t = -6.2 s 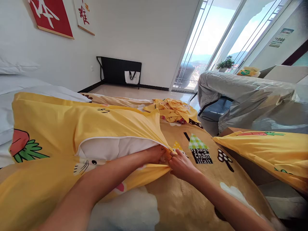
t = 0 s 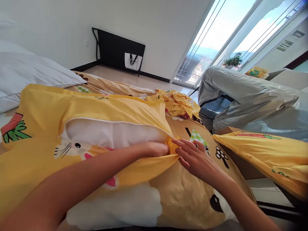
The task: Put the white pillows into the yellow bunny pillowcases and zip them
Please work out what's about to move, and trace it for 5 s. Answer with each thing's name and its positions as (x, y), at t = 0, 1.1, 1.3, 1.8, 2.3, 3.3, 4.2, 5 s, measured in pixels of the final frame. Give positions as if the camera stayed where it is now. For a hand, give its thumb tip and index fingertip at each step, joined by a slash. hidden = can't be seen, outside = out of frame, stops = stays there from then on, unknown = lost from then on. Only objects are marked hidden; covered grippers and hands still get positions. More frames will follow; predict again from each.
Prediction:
yellow bunny pillowcase: (94, 135) (105, 143) (114, 142) (140, 143) (137, 150) (133, 152) (129, 153) (128, 152)
white pillow: hidden (112, 122) (118, 120) (142, 123) (139, 131) (137, 134) (135, 138) (132, 138)
right hand: (180, 155)/(175, 152) (174, 145)/(171, 146) (183, 145)/(181, 147) (212, 165)/(208, 166) (202, 173)/(200, 173) (194, 171)/(191, 172) (189, 159)/(187, 161) (187, 146)/(186, 153)

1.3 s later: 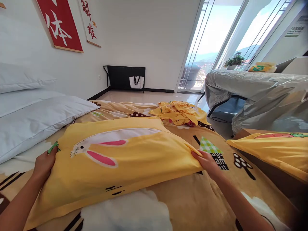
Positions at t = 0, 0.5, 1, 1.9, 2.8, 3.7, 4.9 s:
yellow bunny pillowcase: (120, 155) (143, 155) (142, 163) (138, 165) (136, 166) (136, 166) (139, 151)
white pillow: (123, 136) (143, 136) (142, 143) (141, 147) (140, 151) (138, 152) (140, 148)
left hand: (62, 145)/(60, 155) (80, 135)/(80, 141) (78, 174)/(76, 178) (69, 169)/(69, 173) (76, 155)/(76, 162) unknown
right hand: (188, 155)/(187, 157) (223, 174)/(221, 176) (218, 186)/(217, 187) (207, 184)/(205, 186) (199, 169)/(198, 173) (194, 155)/(195, 163) (182, 125)/(182, 127)

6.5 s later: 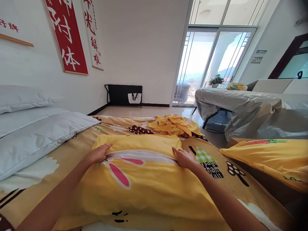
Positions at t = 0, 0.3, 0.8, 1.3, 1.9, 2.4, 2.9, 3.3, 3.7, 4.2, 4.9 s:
yellow bunny pillowcase: (142, 175) (139, 173) (140, 176) (140, 173) (141, 171) (141, 172) (141, 172) (138, 169) (139, 171) (137, 170) (131, 170)
white pillow: (142, 157) (143, 154) (141, 158) (142, 154) (143, 154) (146, 155) (142, 155) (140, 153) (140, 155) (132, 155) (146, 153)
left hand: (109, 156)/(111, 147) (134, 161)/(138, 158) (117, 162)/(111, 166) (117, 156)/(114, 161) (139, 162)/(135, 161) (133, 157)/(129, 161) (104, 161)/(109, 161) (97, 155)/(95, 159) (98, 162)/(100, 164) (119, 159)/(122, 161) (106, 156)/(108, 157)
right hand: (179, 161)/(172, 149) (157, 160)/(153, 159) (162, 167)/(168, 169) (171, 160)/(168, 163) (165, 156)/(165, 159) (175, 162)/(171, 162) (181, 162)/(179, 163) (183, 157)/(184, 161) (181, 164)/(178, 164) (131, 161)/(135, 162) (129, 154)/(129, 157)

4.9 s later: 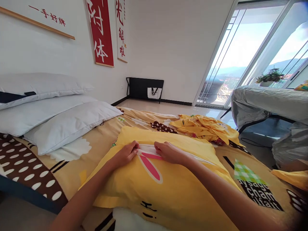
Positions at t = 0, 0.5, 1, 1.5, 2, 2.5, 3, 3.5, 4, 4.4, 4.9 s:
left hand: (136, 149)/(138, 150) (122, 150)/(128, 148) (124, 148)/(126, 149) (122, 147)/(124, 148) (121, 148)/(124, 149) (120, 149)/(125, 147) (120, 148)/(123, 150) (121, 148)/(123, 149) (120, 147)/(123, 149) (119, 149)/(122, 151) (154, 155)/(156, 155)
right hand: (159, 152)/(158, 155) (135, 145)/(131, 147) (130, 147)/(129, 146) (126, 146)/(127, 147) (127, 147)/(127, 149) (122, 149)/(124, 152) (124, 147)/(125, 150) unknown

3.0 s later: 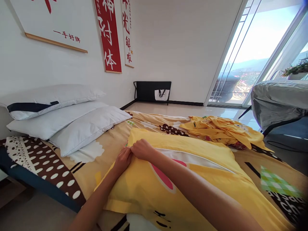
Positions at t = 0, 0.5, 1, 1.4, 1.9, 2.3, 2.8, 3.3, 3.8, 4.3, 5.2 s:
left hand: (131, 151)/(134, 153) (131, 151)/(134, 152) (131, 151)/(134, 153) (130, 152)/(133, 154) (165, 159)/(167, 159) (165, 159)/(166, 155) (160, 156)/(160, 158) (195, 162)/(193, 163) (191, 163)/(190, 166) (241, 179)/(232, 172) (242, 184)/(244, 187)

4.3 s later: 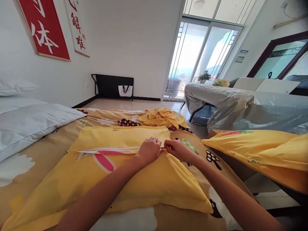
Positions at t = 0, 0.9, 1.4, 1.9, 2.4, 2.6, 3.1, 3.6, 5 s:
yellow bunny pillowcase: (119, 166) (122, 164) (121, 163) (122, 165) (123, 165) (123, 164) (126, 164) stops
left hand: (161, 150)/(158, 147) (162, 153)/(164, 155) (161, 157)/(163, 158) (161, 157)/(164, 156) (152, 150)/(153, 149) (125, 147)/(125, 149) (87, 159)/(95, 156) (86, 149)/(85, 153) (93, 153)/(95, 143)
right hand: (166, 147)/(167, 151) (171, 151)/(172, 153) (170, 153)/(171, 155) (168, 149)/(168, 151) (166, 152)/(168, 153) (165, 150)/(167, 152) (167, 157)/(168, 160) (163, 151)/(165, 155) (162, 153)/(160, 144)

